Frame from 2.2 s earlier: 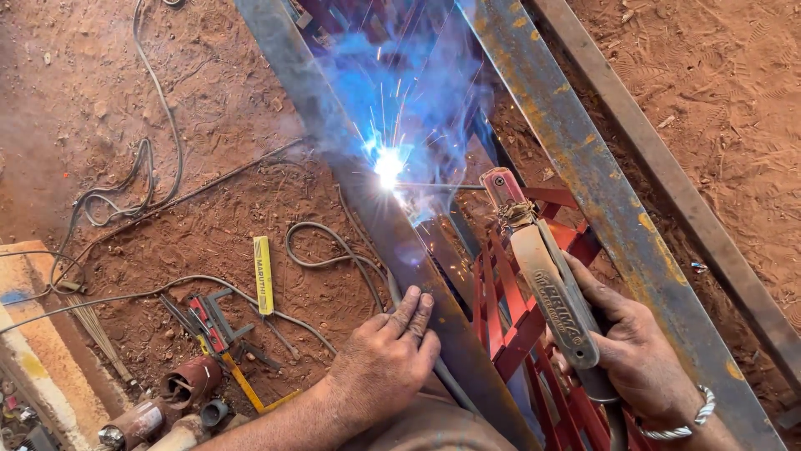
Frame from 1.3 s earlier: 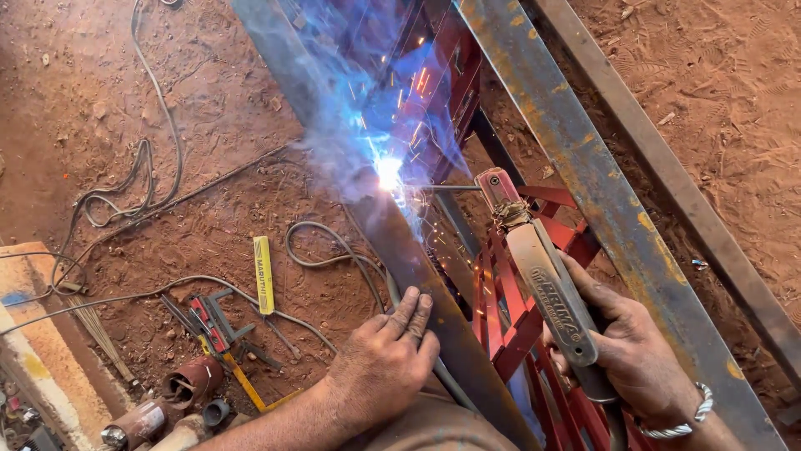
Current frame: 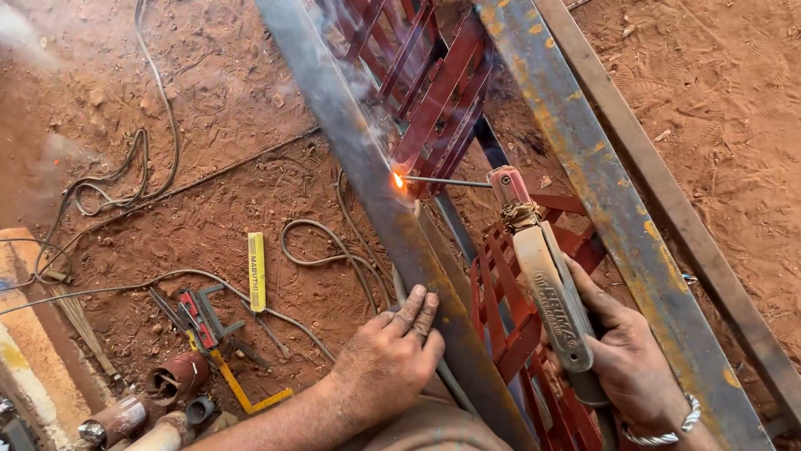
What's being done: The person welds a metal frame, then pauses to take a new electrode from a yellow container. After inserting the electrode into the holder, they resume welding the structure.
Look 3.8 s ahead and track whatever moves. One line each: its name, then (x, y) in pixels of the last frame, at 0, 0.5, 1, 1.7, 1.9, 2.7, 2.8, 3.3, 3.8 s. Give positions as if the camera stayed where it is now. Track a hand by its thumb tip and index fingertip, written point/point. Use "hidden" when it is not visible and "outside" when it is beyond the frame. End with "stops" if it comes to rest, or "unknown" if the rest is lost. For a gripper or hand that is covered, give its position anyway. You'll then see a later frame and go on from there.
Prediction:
grey electrode holder: (548, 286) (544, 285) (589, 273) (476, 165) (466, 155) (462, 144) (461, 147) (448, 142) (450, 141)
short used welding electrode: (448, 182) (451, 186) (495, 142) (411, 61) (406, 51) hidden hidden hidden hidden
grey welding cable: (446, 373) (447, 372) (456, 374) (460, 350) (456, 346) stops
left hand: (423, 351)/(420, 334) (423, 355)/(422, 334) (426, 348)/(423, 339) (433, 347)/(430, 337) (432, 341)/(429, 331) stops
right hand: (558, 330)/(567, 266) (557, 335)/(560, 265) (598, 335)/(617, 249) (521, 236)/(489, 184) (513, 224)/(484, 168) (492, 219)/(479, 155) (491, 223)/(475, 160) (476, 224)/(468, 153) (473, 223)/(469, 152)

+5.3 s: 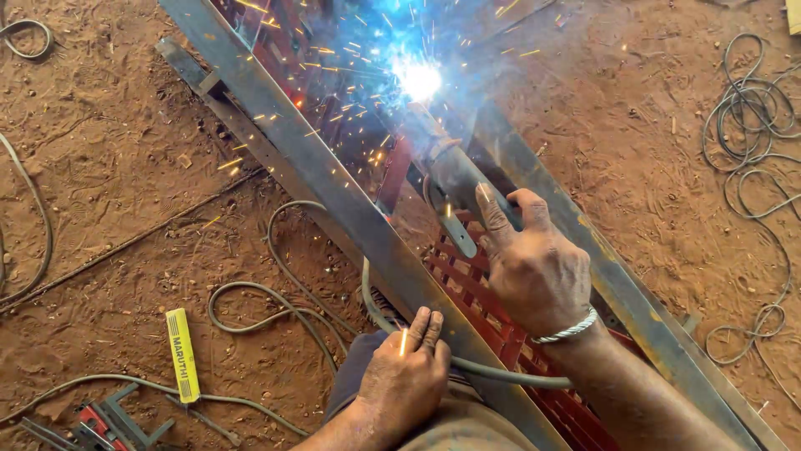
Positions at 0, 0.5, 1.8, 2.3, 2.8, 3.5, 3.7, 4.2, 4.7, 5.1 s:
grey electrode holder: (457, 175) (459, 176) (463, 179) (618, 222) (579, 296) (534, 301) (532, 302) (526, 306) (530, 309) (541, 309)
short used welding electrode: hidden hidden hidden (549, 126) (495, 222) (467, 239) (469, 240) (477, 238) stops
grey welding cable: (456, 362) (456, 361) (453, 351) (452, 353) (495, 434) (499, 442) (496, 440) (493, 441) (490, 439) (487, 435)
left hand: (433, 357)/(429, 348) (433, 360)/(428, 350) (430, 350)/(430, 340) (431, 350)/(435, 341) (472, 428)/(486, 399) (467, 425)/(484, 379) (467, 426)/(482, 377) (460, 432)/(481, 368) (458, 431)/(475, 377) (461, 430)/(476, 378)
right hand: (484, 240)/(482, 183) (452, 258)/(485, 187) (502, 239)/(485, 188) (640, 282)/(653, 231) (599, 344)/(592, 279) (561, 352)/(545, 284) (559, 354)/(547, 284) (551, 374)/(549, 295) (556, 363)/(539, 296) (559, 348)/(535, 328)

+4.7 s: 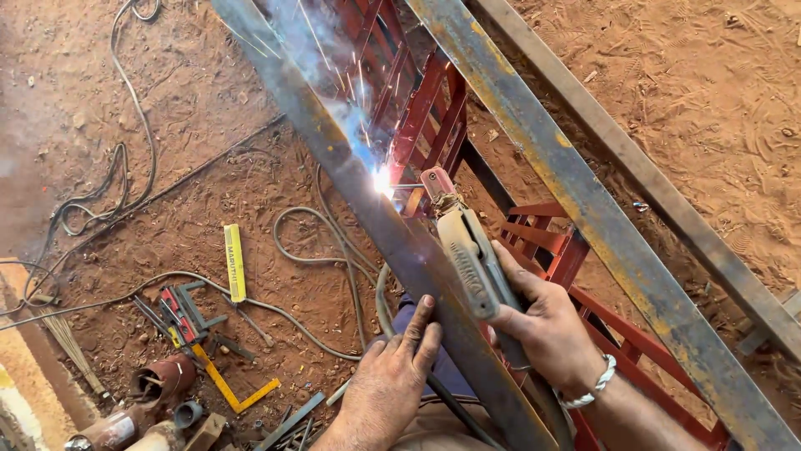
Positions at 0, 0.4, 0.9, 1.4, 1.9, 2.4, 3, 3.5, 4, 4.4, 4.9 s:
grey electrode holder: (471, 257) (487, 258) (474, 256) (453, 254) (467, 258) (474, 256) (451, 256) (455, 260) (465, 262) (459, 260) (445, 260)
right hand: (485, 312)/(492, 245) (495, 299)/(485, 279) (485, 306)/(487, 242) (469, 316)/(486, 240) (477, 309)/(476, 245) (479, 296)/(471, 285) (467, 309)/(480, 237) (473, 313)/(478, 244) (475, 308)/(472, 247) (471, 308)/(477, 241) (460, 312)/(476, 242)

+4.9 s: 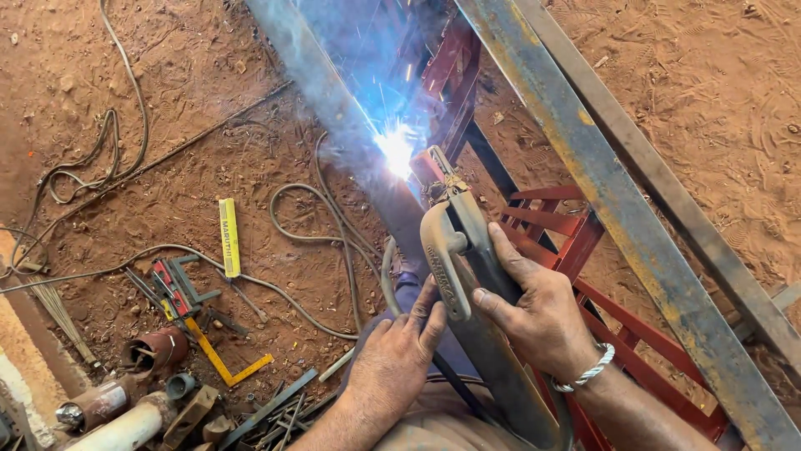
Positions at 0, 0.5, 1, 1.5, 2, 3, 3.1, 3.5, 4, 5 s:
grey electrode holder: (463, 242) (475, 243) (473, 243) (468, 247) (463, 249) (461, 251) (459, 250) (496, 222) (527, 196) (690, 392)
short used welding electrode: (415, 167) (413, 169) (412, 170) hidden hidden hidden hidden (439, 137) (475, 109) hidden
grey welding cable: (439, 363) (440, 362) (440, 362) (441, 367) (442, 366) (442, 364) (442, 363) (444, 356) (489, 350) (456, 331)
left hand: (415, 349)/(441, 299) (414, 347)/(439, 303) (412, 347)/(435, 305) (419, 349)/(442, 305) (416, 349)/(440, 307) (419, 347)/(439, 307) (417, 349)/(437, 307) (418, 342)/(441, 300) (77, 272)/(137, 273) (467, 295)/(488, 231)
right hand: (477, 295)/(496, 224) (484, 291)/(489, 228) (481, 291)/(485, 226) (482, 297)/(487, 232) (475, 298)/(485, 229) (477, 296)/(483, 228) (477, 298)/(482, 228) (496, 280)/(506, 208) (521, 248)/(526, 199) (666, 436)/(630, 362)

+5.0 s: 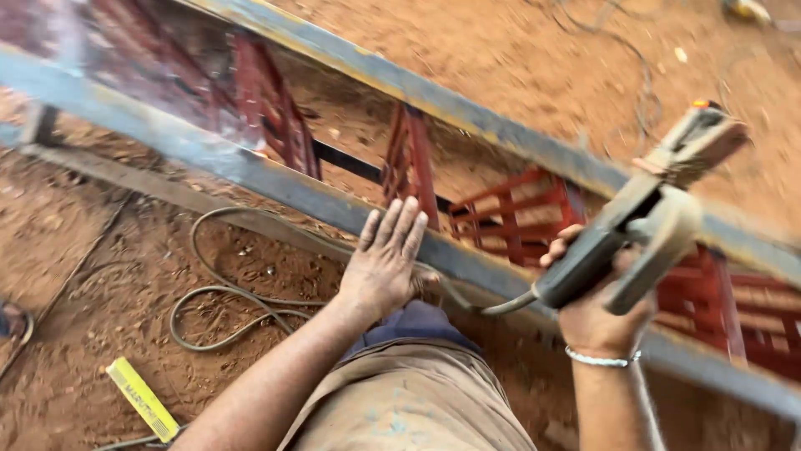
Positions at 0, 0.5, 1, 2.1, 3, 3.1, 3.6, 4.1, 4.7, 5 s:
grey electrode holder: (632, 213) (686, 321) (726, 327) (723, 205) (691, 206) (686, 207) (675, 256) (671, 246) (619, 229) (612, 228)
yellow Maruthi electrode box: (143, 398) (143, 398) (143, 398) (143, 398) (143, 398) (143, 398) (150, 94) (133, 81) (93, 42) (89, 40)
grey welding cable: (457, 298) (428, 306) (459, 262) (474, 299) (469, 298) (470, 299) (426, 285) (438, 287) (417, 286) (410, 281)
left hand: (436, 275)/(420, 212) (443, 251)/(429, 183) (322, 266)/(305, 228) outside outside outside (174, 185)/(160, 187) (143, 195)/(142, 199) (135, 168)/(136, 170) (143, 158)/(147, 163)
right hand: (643, 247)/(585, 227) (744, 369)/(682, 307) (730, 308)/(681, 273) (748, 220)/(699, 197) (699, 237)/(659, 209) (693, 237)/(657, 209) (670, 261)/(652, 228) (660, 280)/(652, 234) (595, 282)/(603, 219) (590, 277)/(599, 215)

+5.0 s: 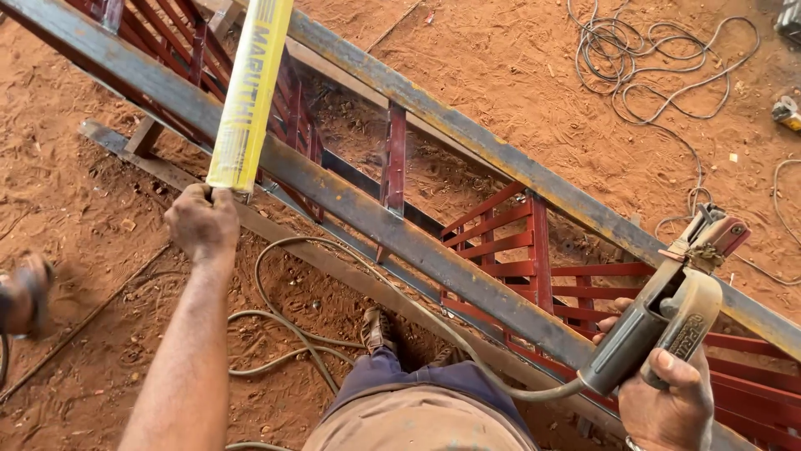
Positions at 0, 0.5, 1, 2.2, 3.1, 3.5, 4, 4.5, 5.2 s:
grey electrode holder: (670, 304) (649, 272) (559, 271) (547, 285) (542, 296) (542, 298) (519, 309) (708, 310) (555, 269)
long new welding electrode: hidden (94, 382) (351, 311) (385, 232) (309, 209) (336, 207) (379, 172) (401, 174) (429, 176)
grey welding cable: (457, 338) (445, 337) (436, 332) (438, 311) (445, 314) (448, 313) (424, 323) (466, 364) (458, 333)
left hand: (212, 190)/(214, 196) (106, 339)/(132, 339) (355, 329)/(366, 315) (374, 242)/(374, 227) (335, 226)/(349, 209) (342, 211)/(328, 202) (282, 149)/(244, 172) (480, 349)/(490, 347) (438, 330)/(455, 282)
right hand: (653, 350)/(652, 292) (641, 325)/(631, 262) (536, 337)/(551, 253) (567, 371)/(533, 278) (554, 369)/(533, 310) (542, 361)/(538, 282) (540, 322)/(509, 309) (569, 366)/(558, 265) (548, 296)/(577, 247)

